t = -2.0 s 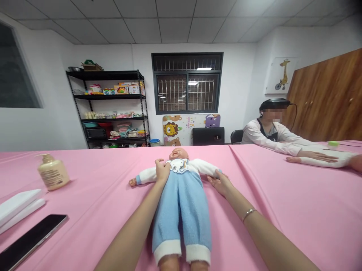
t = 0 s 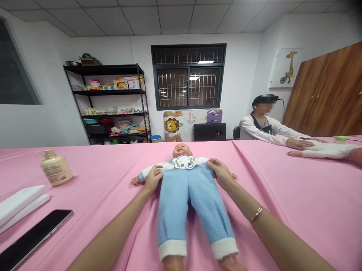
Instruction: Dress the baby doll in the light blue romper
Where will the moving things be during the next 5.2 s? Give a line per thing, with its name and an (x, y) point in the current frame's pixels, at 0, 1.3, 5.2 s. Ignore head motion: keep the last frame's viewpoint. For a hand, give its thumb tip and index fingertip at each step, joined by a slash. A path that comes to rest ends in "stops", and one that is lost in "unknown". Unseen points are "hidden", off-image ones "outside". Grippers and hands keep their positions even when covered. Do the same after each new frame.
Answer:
right hand: (205, 166)/(207, 165) (171, 249)/(172, 243) (176, 151)/(184, 135)

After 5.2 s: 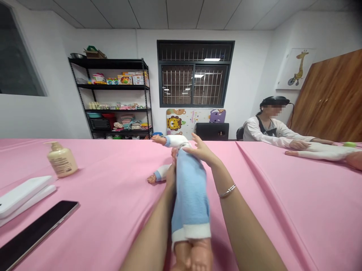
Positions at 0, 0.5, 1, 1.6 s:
right hand: (183, 148)/(191, 132) (190, 161)/(199, 151) (198, 162)/(202, 163) (205, 162)/(210, 165)

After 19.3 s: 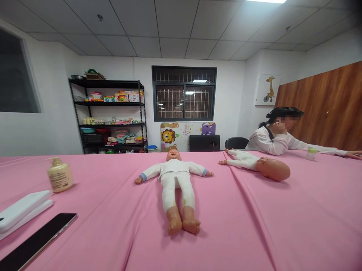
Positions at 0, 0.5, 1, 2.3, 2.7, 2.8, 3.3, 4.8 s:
light blue romper: hidden (180, 234) (173, 219) (175, 215) (168, 209) (173, 211) (176, 208) (176, 207)

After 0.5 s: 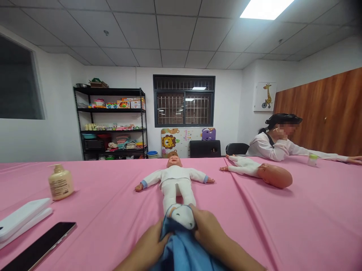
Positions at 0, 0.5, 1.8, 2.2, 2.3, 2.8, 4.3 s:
light blue romper: (182, 245) (175, 229) (177, 224) (170, 218) (174, 220) (178, 217) (178, 215)
left hand: (176, 234)/(176, 224) (170, 200)/(173, 203) (165, 189)/(169, 191) unknown

